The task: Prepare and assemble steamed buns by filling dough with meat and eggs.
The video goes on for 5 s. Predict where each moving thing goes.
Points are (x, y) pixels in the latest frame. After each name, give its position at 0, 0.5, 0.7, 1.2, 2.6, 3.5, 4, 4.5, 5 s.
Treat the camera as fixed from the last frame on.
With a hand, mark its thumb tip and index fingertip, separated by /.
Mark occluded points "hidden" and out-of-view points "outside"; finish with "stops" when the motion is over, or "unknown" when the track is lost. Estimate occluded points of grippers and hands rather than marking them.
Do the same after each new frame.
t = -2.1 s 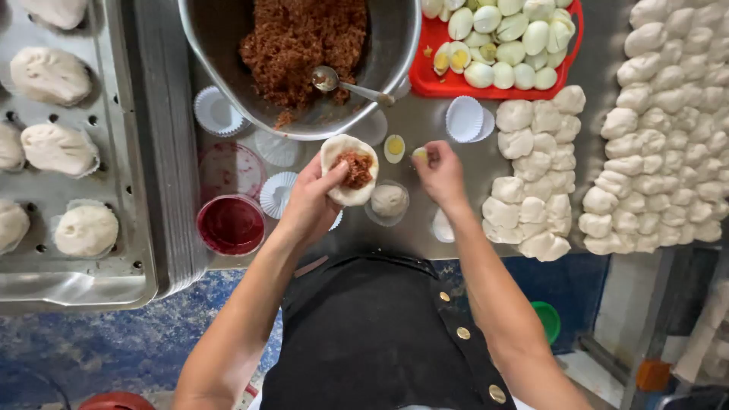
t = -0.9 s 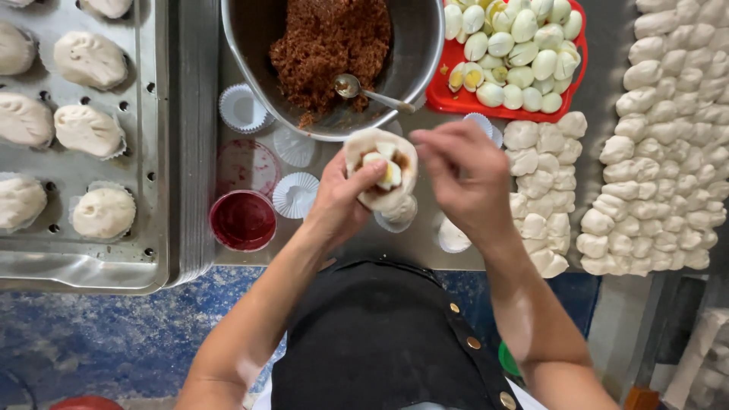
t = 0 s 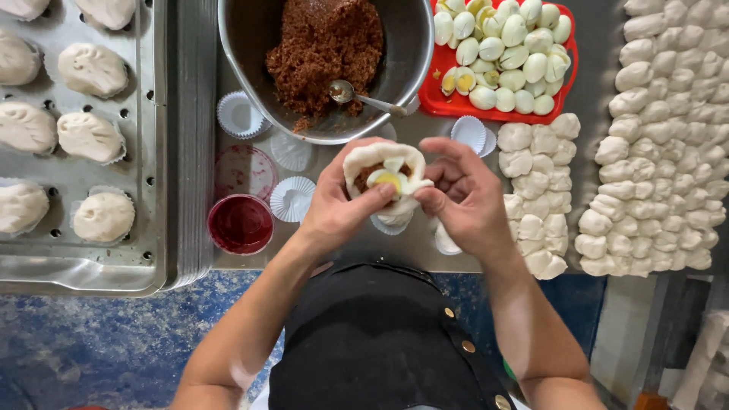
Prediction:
white dough bun with meat and egg filling: (385, 179) (387, 186) (391, 185) (387, 158) (371, 165) (373, 173) (370, 164) (385, 184) (399, 204)
small boiled egg piece: (386, 180) (386, 179) (388, 179) (390, 163) hidden hidden hidden hidden hidden
left hand: (393, 190)/(392, 146) (398, 186)/(405, 160) (400, 187)/(409, 161) (367, 161)/(375, 125) (323, 187)/(362, 132) (343, 134)/(400, 150) (330, 136)/(385, 136) (357, 162)/(395, 160) (379, 181)/(393, 177)
right hand: (419, 187)/(431, 154) (408, 192)/(412, 178) (405, 194)/(414, 154) (398, 178)/(408, 165) (402, 168)/(396, 150) (393, 180)/(399, 160) (393, 171)/(395, 156) (404, 188)/(406, 177) (394, 219)/(407, 180)

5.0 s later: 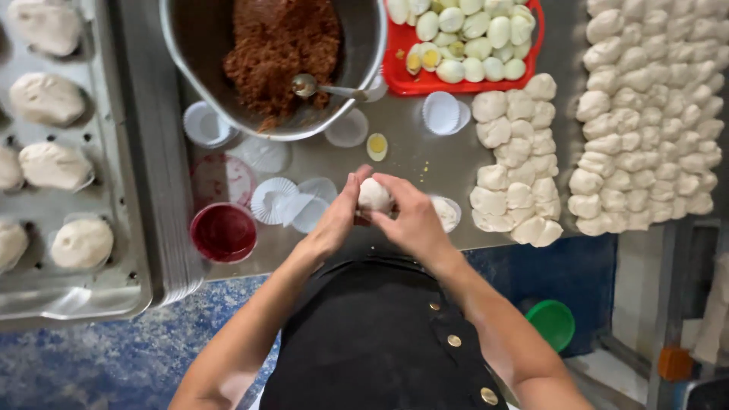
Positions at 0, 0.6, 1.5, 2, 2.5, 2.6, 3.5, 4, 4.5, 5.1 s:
white dough bun with meat and egg filling: (375, 196) (435, 104) (443, 128) (309, 123) outside outside hidden hidden hidden hidden
pleated white bun in paper liner: (378, 201) (378, 201) (376, 177) (161, 155) outside outside hidden hidden hidden hidden
white dough piece for a bun: (490, 205) (490, 205) (490, 205) (490, 205) (490, 205) (490, 205) (490, 205) (514, 173) (578, 157) (492, 294)
white paper liner: (441, 112) (441, 112) (435, 132) (308, 133) outside outside hidden hidden hidden hidden
left hand: (350, 176)/(369, 169) (391, 123)/(397, 123) (397, 209)/(383, 188) (146, 178)/(164, 166) outside/(2, 73) (7, 75)/(6, 74) (362, 356)/(395, 312) (489, 376)/(508, 323) (449, 250)/(464, 233) (359, 108)/(427, 86)
right hand: (370, 212)/(376, 171) (432, 116)/(438, 88) (445, 136)/(455, 113) (318, 133)/(317, 96) outside outside (480, 175)/(485, 170) (473, 162)/(488, 154) (545, 158)/(559, 153) (493, 190)/(497, 109)

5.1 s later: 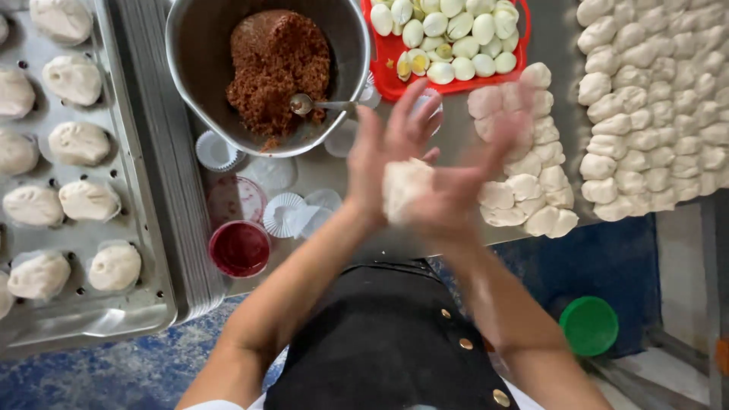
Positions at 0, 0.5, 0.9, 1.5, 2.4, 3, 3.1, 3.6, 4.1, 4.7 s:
white dough piece for a bun: (407, 190) (356, 186) (318, 211) (281, 186) (256, 125) (191, 145) (193, 164) (245, 171) (227, 170) (256, 163)
metal spoon: (320, 105) (320, 105) (320, 105) (316, 75) (285, 126) (306, 113) (296, 120) (262, 155) (260, 132) (319, 116)
left hand: (356, 106)/(421, 83) (307, 111)/(380, 86) (332, 237)/(349, 218) (263, 179)/(280, 174) (222, 127)/(240, 105) (167, 140)/(183, 129) (170, 159)/(179, 148) (213, 169)/(230, 154) (216, 164)/(214, 153) (253, 156)/(249, 145)
right hand: (471, 158)/(469, 87) (371, 159)/(394, 83) (338, 202)/(334, 191) (325, 79)/(324, 77) (311, 137)/(282, 120) (324, 122)/(313, 113) (310, 124)/(302, 118) (281, 169)/(266, 154) (291, 152)/(274, 132) (328, 133)/(323, 115)

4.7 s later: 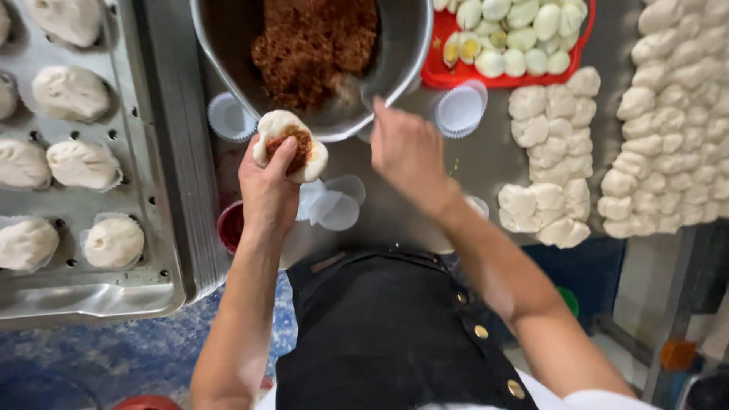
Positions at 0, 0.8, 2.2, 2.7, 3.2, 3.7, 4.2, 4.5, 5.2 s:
white dough piece for a bun: (289, 146) (376, 167) (389, 180) (394, 176) (394, 184) (400, 179) (378, 164) (385, 168) (412, 137)
boiled egg half: hidden (399, 156) (434, 141) stops
left hand: (289, 140)/(283, 124) (381, 159)/(383, 156) (390, 181)/(390, 153) (403, 190)/(396, 154) (405, 194)/(403, 160) (405, 188)/(409, 159) (349, 159)/(367, 131) (380, 166)/(381, 128) (398, 146)/(395, 109)
right hand: (379, 123)/(374, 99) (399, 159)/(404, 149) (418, 179)/(414, 165) (427, 189)/(431, 164) (421, 193)/(428, 185) (416, 193)/(420, 152) (401, 176)/(408, 165) (399, 184)/(403, 157) (421, 171)/(431, 130)

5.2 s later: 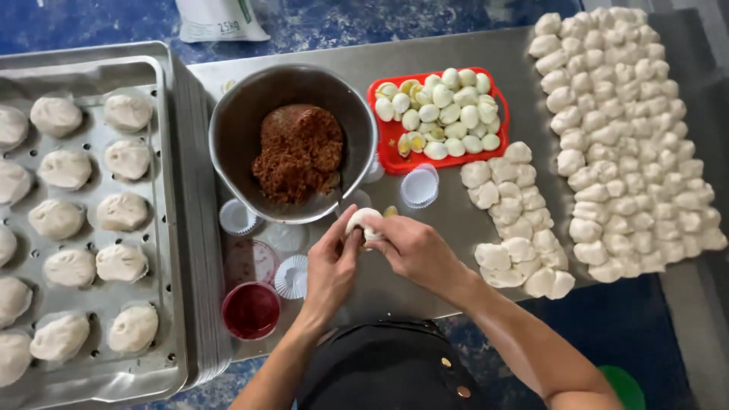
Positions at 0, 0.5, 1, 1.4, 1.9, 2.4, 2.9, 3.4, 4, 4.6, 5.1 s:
white dough piece for a bun: (364, 224) (369, 234) (353, 240) (356, 248) (348, 236) (350, 243) (347, 252) (356, 262) (412, 199) (432, 207) (455, 223)
white paper liner: (419, 188) (419, 188) (419, 188) (419, 188) (419, 188) (419, 188) (419, 188) (419, 188) (419, 188) (432, 197) (455, 224)
left hand: (358, 233)/(354, 209) (347, 244)/(357, 225) (327, 247)/(343, 219) (325, 246)/(353, 223) (286, 212)/(342, 211) (318, 220)/(360, 222) (312, 222)/(355, 227) (332, 225)/(371, 240) (377, 221)/(384, 221) (360, 181)/(369, 182) (358, 211)/(373, 210)
right hand: (371, 245)/(370, 215) (375, 248)/(381, 225) (369, 248)/(362, 230) (366, 253)/(364, 236) (372, 237)/(372, 230) (359, 248)/(362, 227) (379, 246)/(374, 223) (358, 271)/(361, 238) (407, 201)/(416, 182) (419, 208)/(451, 182) (475, 263)/(485, 242)

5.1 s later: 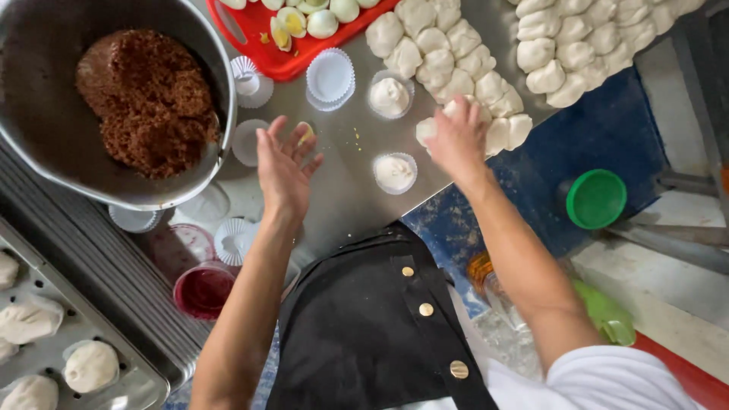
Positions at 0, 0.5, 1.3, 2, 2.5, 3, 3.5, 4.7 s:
soft white dough piece: (439, 128) (394, 121) (236, 233) (234, 228) (213, 233) (168, 211) (141, 164) (124, 199)
metal spoon: (219, 142) (219, 142) (219, 142) (219, 142) (191, 107) (154, 161) (137, 161) (132, 179)
left hand: (258, 132)/(283, 117) (309, 123)/(347, 109) (136, 191)/(200, 107) (199, 255)/(222, 233) (148, 243)/(175, 220) (144, 219)/(141, 206) (89, 194)/(106, 166) (79, 214)/(85, 199)
right hand: (430, 136)/(436, 106) (368, 166)/(395, 130) (211, 223)/(179, 135) (188, 154)/(196, 129) (188, 106)/(199, 95) (159, 170)/(166, 167) (171, 175)/(130, 166) (169, 210)/(129, 191)

